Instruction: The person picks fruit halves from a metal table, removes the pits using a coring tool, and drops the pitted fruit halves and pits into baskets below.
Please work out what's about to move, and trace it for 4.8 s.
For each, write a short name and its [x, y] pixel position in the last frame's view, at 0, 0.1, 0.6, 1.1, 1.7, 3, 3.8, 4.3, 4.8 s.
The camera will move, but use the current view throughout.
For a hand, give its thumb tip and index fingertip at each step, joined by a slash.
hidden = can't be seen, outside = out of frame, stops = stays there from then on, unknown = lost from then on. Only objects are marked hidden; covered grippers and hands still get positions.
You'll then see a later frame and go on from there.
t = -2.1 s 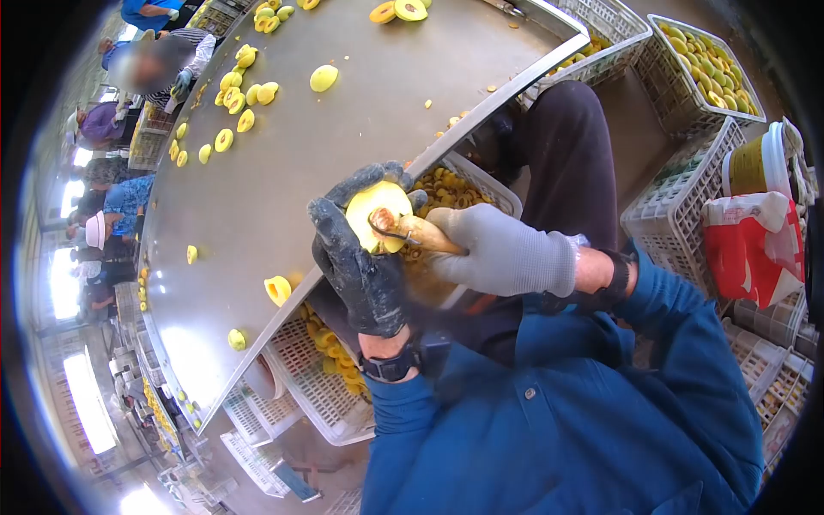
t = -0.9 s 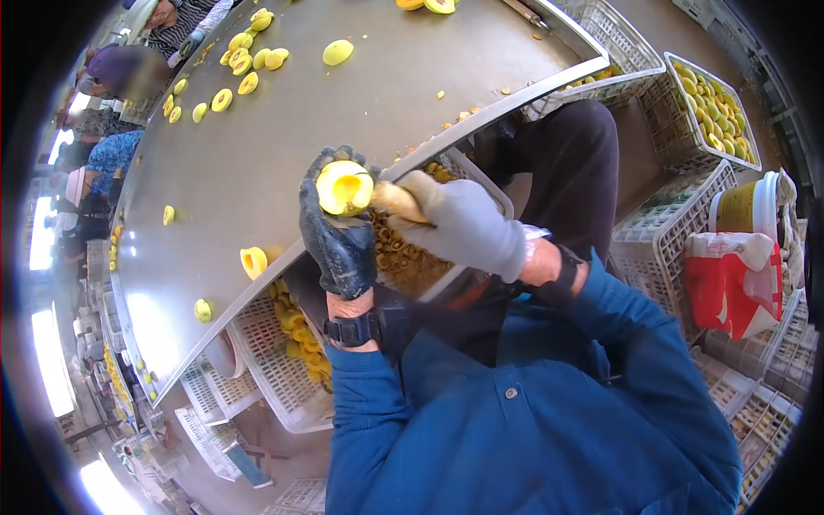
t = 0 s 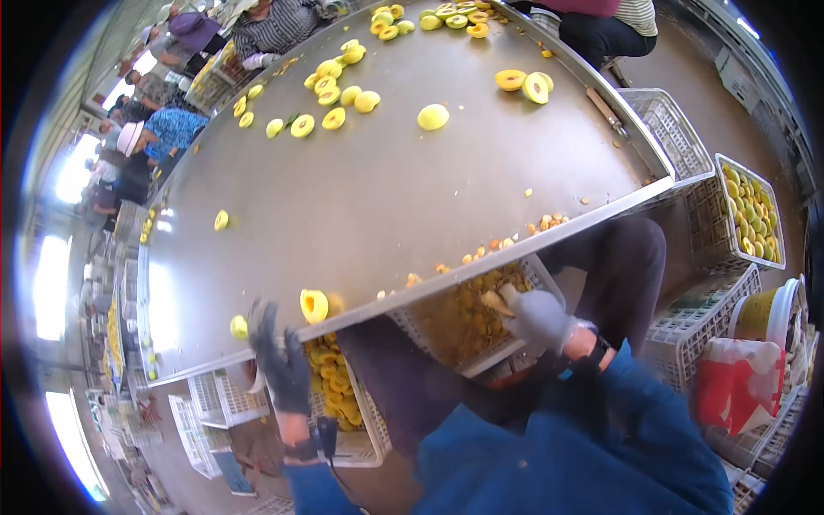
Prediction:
wooden-handled coring tool: [496, 303] [488, 308] [481, 309] [476, 291] [473, 309] [510, 313] hidden hidden hidden
yellow peach half: [433, 117] [433, 117] [433, 136] [437, 275] [454, 298] [323, 371] hidden hidden hidden
yellow peach half: [367, 102] [367, 102] [367, 102] [367, 102] [367, 102] [367, 102] [369, 100] [410, 205] [429, 248]
pale yellow-green peach half: [350, 95] [350, 95] [350, 95] [350, 95] [350, 95] [350, 95] [352, 91] [447, 224] [447, 224]
orange-yellow peach half: [333, 118] [333, 118] [333, 118] [333, 118] [333, 118] [333, 118] [326, 124] [350, 199] [375, 204]
left hand: [293, 329]/[276, 308] [340, 239]/[331, 212] [440, 141]/[444, 125] [451, 266]/[428, 235] [413, 288]/[455, 266] [300, 365]/[307, 350] [374, 101]/[357, 89] [401, 195]/[400, 162] [332, 95]/[318, 88]
right hand: [502, 315]/[508, 303] [497, 319]/[501, 307] [493, 321]/[497, 311] [479, 318]/[489, 295] [487, 332]/[499, 323] [520, 323]/[529, 314] [513, 320]/[515, 304] [502, 322]/[504, 307] [511, 325]/[511, 316]

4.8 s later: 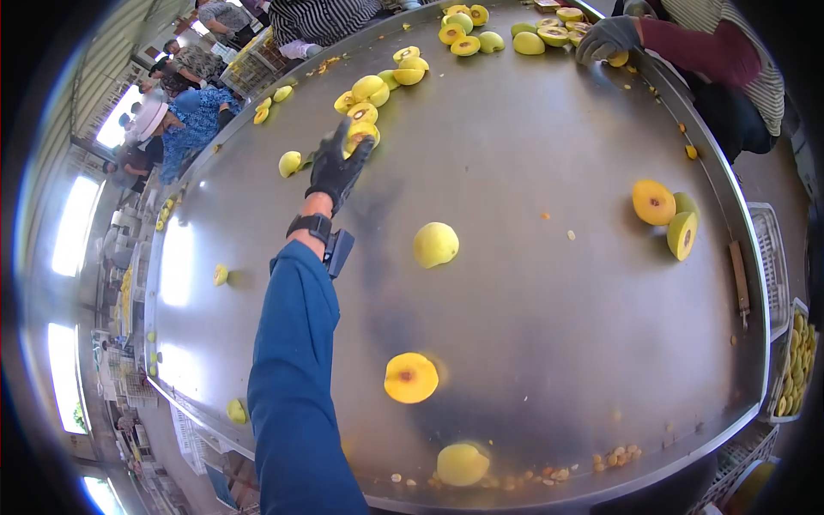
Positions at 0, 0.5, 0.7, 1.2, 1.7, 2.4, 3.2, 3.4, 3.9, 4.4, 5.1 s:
yellow peach half: [362, 138] [468, 277] [524, 384] [485, 381] stops
left hand: [366, 144]/[347, 126] [464, 303]/[480, 265] [506, 411]/[542, 380] outside outside outside outside outside outside outside outside
right hand: outside/[534, 502] outside/[527, 512] outside outside outside outside outside outside outside outside outside

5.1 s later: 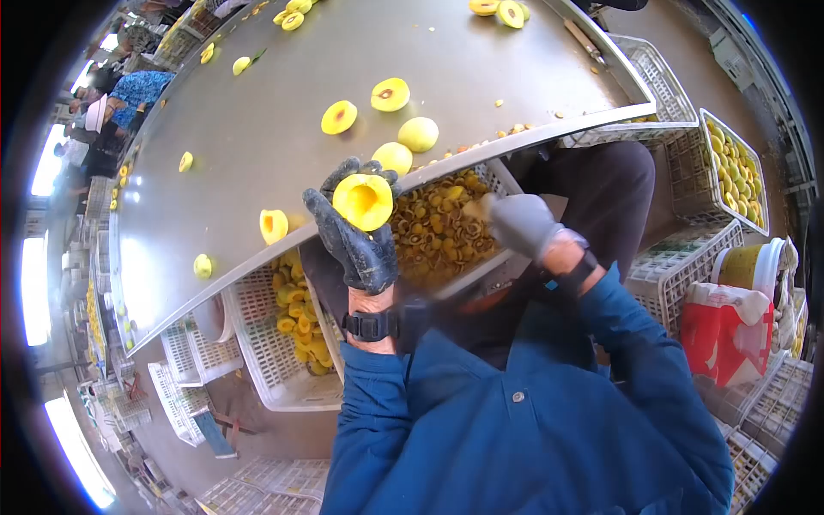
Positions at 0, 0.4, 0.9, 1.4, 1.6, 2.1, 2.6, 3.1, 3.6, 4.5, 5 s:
wooden-handled coring tool: [476, 209] [470, 217] [441, 181] [416, 216] [420, 223] [423, 256] [435, 222] [466, 228] [475, 206] [432, 228] [437, 259]
yellow peach half: [391, 160] [391, 160] [391, 160] [391, 160] [391, 160] [391, 160] [391, 160] [391, 160] [367, 131] [407, 205] [424, 216]
orange-yellow peach half: [339, 117] [339, 117] [347, 119] [378, 206] [387, 214] [396, 214] [375, 210] hidden hidden hidden hidden
left hand: [306, 203]/[348, 169] [248, 229]/[235, 217] [355, 115]/[350, 110] [334, 201]/[377, 175] [345, 203]/[382, 176] [337, 210]/[390, 181] [341, 213]/[360, 193] [303, 210]/[288, 194] [373, 131]/[371, 115] [389, 190]/[401, 167] [364, 179]/[429, 175]
right hand: [482, 228]/[479, 213] [475, 230]/[485, 219] [440, 206]/[452, 194] [433, 245]/[446, 226] [435, 252]/[448, 233] [433, 301]/[426, 310] [443, 246]/[453, 232] [475, 238]/[486, 230] [480, 223]/[489, 212] [442, 262]/[427, 229] [445, 296]/[440, 304]

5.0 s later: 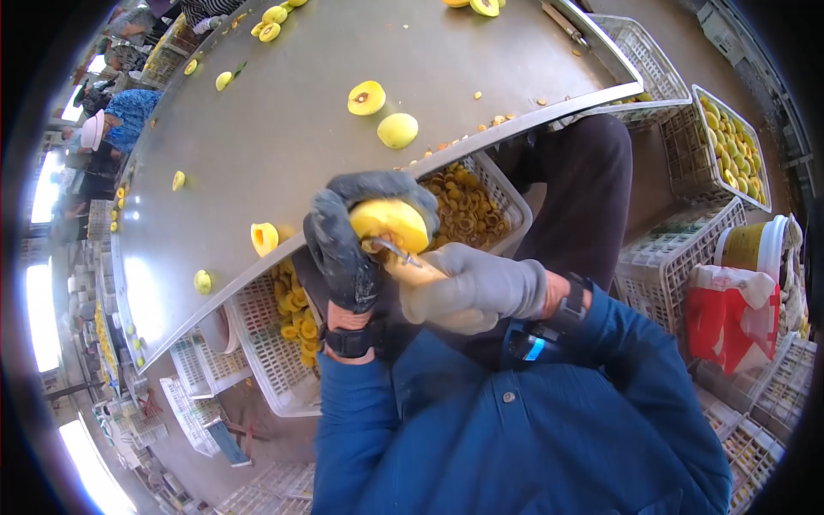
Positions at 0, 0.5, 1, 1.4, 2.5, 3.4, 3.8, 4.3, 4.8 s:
wooden-handled coring tool: [408, 267] [444, 234] [449, 231] [434, 190] [433, 239] [467, 229] [498, 151] [440, 182] [417, 233]
yellow peach half: [389, 225] [302, 261] hidden hidden hidden hidden hidden hidden hidden
pale yellow-green peach half: [398, 130] [398, 130] [403, 133] [383, 162] [415, 192] hidden hidden hidden hidden
yellow peach half: [366, 98] [366, 98] [366, 98] [366, 98] [366, 98] [366, 98] [400, 88] [388, 188] [383, 219]
left hand: [322, 196]/[391, 183] [271, 253]/[282, 230] [407, 140]/[400, 112] [384, 150]/[391, 133] [355, 158]/[435, 152] [305, 134]/[292, 117] [410, 82]/[404, 70] [403, 185]/[351, 153] [365, 191]/[348, 151]
right hand: [418, 304]/[415, 311] [457, 251]/[463, 237] [463, 245]/[471, 235] [443, 217]/[455, 202] [448, 272]/[445, 299] [475, 240]/[483, 233] [488, 167]/[495, 155] [430, 208]/[444, 188] [438, 256]/[420, 228]

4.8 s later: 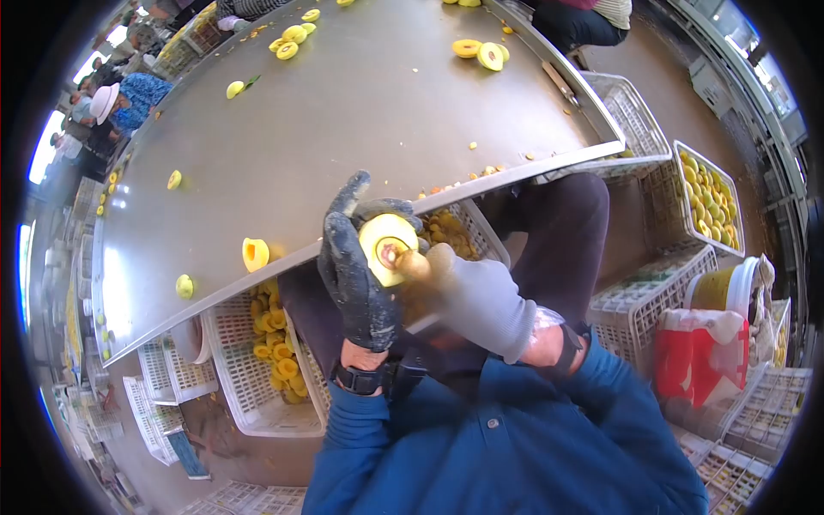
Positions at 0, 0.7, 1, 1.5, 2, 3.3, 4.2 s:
wooden-handled coring tool: [412, 265] [416, 245] [400, 271] [407, 276] [405, 284] [397, 266] [444, 270]
yellow peach half: [388, 248] [390, 229] [369, 257] [380, 262] [386, 264] [340, 238] hidden
left hand: [381, 221]/[366, 183] [377, 229]/[372, 192] [353, 240]/[368, 222] [360, 315]/[356, 283] [346, 234]/[389, 231] [296, 238]/[332, 208] [332, 133]/[316, 105]
right hand: [429, 287]/[415, 261] [415, 275]/[414, 261] [411, 295]/[425, 274] [422, 301]/[433, 281] [409, 316]/[405, 309] [411, 275]/[416, 261] [457, 277]/[460, 275]

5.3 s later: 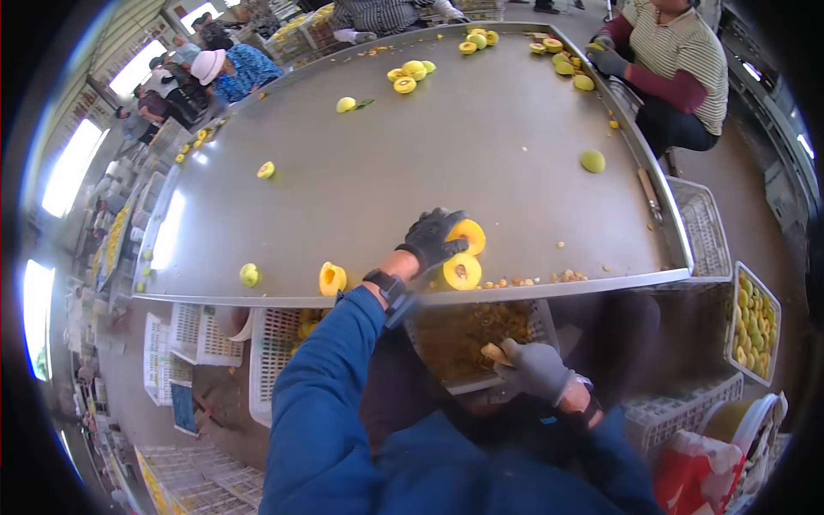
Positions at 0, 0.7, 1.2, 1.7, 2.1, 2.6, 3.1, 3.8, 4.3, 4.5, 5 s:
wooden-handled coring tool: [494, 354] [497, 323] [494, 343] [491, 363] [501, 342] [506, 329] [535, 288] [484, 353] [482, 359] stops
orange peach half: [466, 238] [461, 306] [481, 328] [485, 325] [457, 323] [310, 310] hidden hidden hidden hidden hidden
pale yellow peach half: [462, 272] [471, 278] [471, 278] [471, 278] [471, 278] [471, 278] [492, 267] [475, 358] [491, 375] [494, 369] [507, 365]
left hand: [463, 242]/[463, 215] [462, 296]/[469, 268] [486, 310]/[493, 290] [454, 301]/[502, 288] [461, 318]/[459, 290] [335, 292]/[328, 274] [475, 264]/[473, 240] [420, 313]/[465, 296] [444, 323]/[478, 316] [465, 354]/[465, 317] [446, 322]/[481, 306]
right hand: [497, 362]/[511, 358] [485, 336]/[498, 326] [496, 361]/[508, 351] [499, 374]/[492, 402] [498, 356]/[514, 348] [495, 346]/[510, 340] [519, 305]/[533, 295] [479, 370]/[499, 360] [482, 380]/[500, 369] [485, 385]/[491, 370] [474, 387]/[473, 379]

